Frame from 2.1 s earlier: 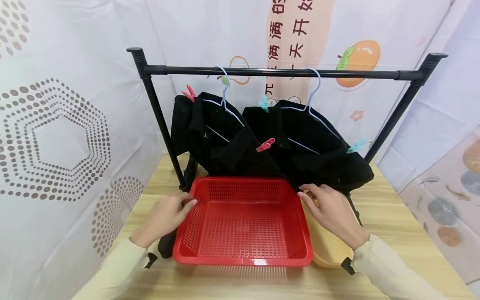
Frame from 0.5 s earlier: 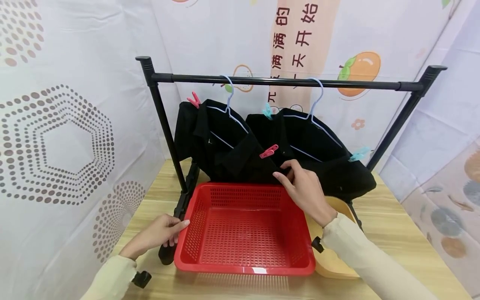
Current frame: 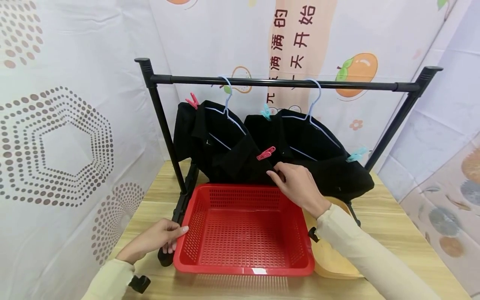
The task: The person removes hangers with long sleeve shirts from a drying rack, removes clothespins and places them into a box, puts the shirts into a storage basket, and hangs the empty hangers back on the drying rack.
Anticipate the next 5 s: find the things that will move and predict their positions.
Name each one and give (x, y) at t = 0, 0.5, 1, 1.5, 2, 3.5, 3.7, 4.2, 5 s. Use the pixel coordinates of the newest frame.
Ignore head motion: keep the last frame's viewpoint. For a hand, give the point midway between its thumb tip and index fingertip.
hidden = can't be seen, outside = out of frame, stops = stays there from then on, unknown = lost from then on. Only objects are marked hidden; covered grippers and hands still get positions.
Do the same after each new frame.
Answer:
black long sleeve shirt: (223, 150) (224, 150) (223, 150) (225, 151) (236, 147) (262, 159) (262, 158) (262, 179) (247, 210)
light blue hanger: (226, 112) (226, 112) (223, 112) (219, 112) (230, 102) (275, 106) (277, 105) (270, 132) (256, 172)
pink clothespin: (266, 153) (268, 151) (267, 149) (269, 143) (281, 137) (342, 148) (345, 149) (345, 169) (321, 200)
pink clothespin: (193, 102) (192, 102) (191, 103) (184, 110) (193, 98) (212, 103) (212, 102) (202, 134) (201, 177)
right hand: (271, 177) (272, 172) (270, 169) (273, 161) (285, 154) (346, 167) (350, 169) (350, 190) (327, 219)

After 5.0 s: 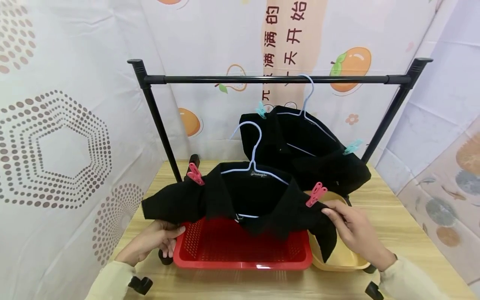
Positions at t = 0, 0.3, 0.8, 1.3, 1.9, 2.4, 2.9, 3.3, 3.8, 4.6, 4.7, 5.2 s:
black long sleeve shirt: (244, 207) (240, 215) (238, 221) stops
light blue hanger: (252, 168) (248, 182) (245, 195) (246, 197) (247, 197) (245, 197) (245, 200) stops
pink clothespin: (316, 194) (308, 205) (303, 215) (301, 219) stops
pink clothespin: (195, 174) (195, 188) (196, 201) (202, 204) (194, 214) stops
left hand: (178, 238) (176, 242) (170, 245) (167, 244) (143, 205) (184, 217) (190, 222) stops
right hand: (322, 213) (315, 223) (311, 233) (308, 237) (308, 236) (308, 235) (309, 233) (308, 232) (302, 216) stops

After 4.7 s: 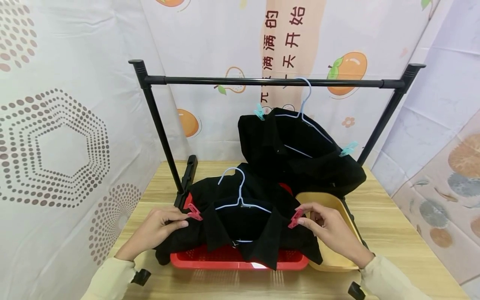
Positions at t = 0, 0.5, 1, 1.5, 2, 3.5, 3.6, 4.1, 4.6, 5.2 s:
pink clothespin: (296, 218) (296, 219) (296, 220) (297, 219) (299, 218) (303, 209) (304, 209) (311, 208) (318, 211) (326, 212)
right hand: (298, 218) (298, 218) (300, 217) (301, 215) (305, 214) (308, 207) (309, 208) (316, 208) (322, 210) (329, 212)

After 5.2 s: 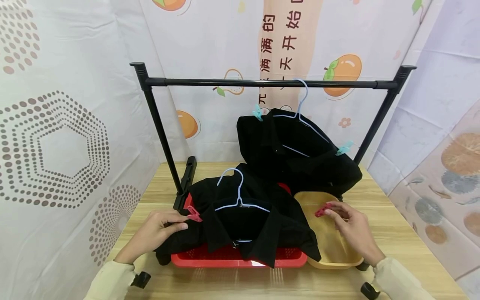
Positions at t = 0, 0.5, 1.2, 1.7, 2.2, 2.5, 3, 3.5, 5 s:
pink clothespin: (323, 210) (328, 212) (333, 216) (333, 217) (332, 220) (331, 223) (330, 229) hidden hidden
right hand: (326, 210) (330, 211) (333, 216) (332, 218) (330, 224) (330, 227) (328, 231) (326, 226) (309, 219)

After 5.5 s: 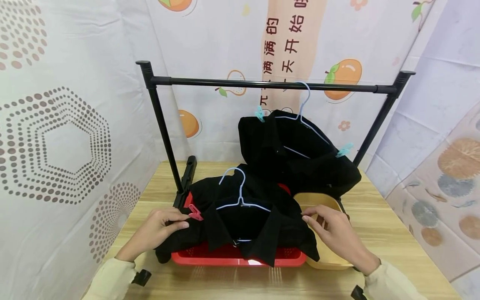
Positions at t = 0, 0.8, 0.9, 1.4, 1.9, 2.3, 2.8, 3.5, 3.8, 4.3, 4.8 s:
black long sleeve shirt: (238, 220) (238, 220) (238, 220) (238, 220) (237, 220) (232, 222) (233, 227) stops
right hand: (304, 221) (289, 220) (286, 220) (272, 215) (246, 216) (229, 216) (211, 218) (190, 214) (183, 217) stops

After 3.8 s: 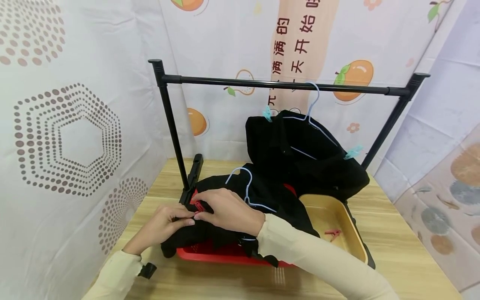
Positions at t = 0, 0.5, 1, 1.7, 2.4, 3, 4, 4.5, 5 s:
pink clothespin: (199, 208) (200, 209) (200, 210) (198, 211) (201, 214) (198, 206) (207, 206) (215, 204) (225, 207)
right hand: (190, 213) (191, 217) (192, 216) (191, 215) (191, 213) (189, 212) (199, 213) (208, 210) (219, 208)

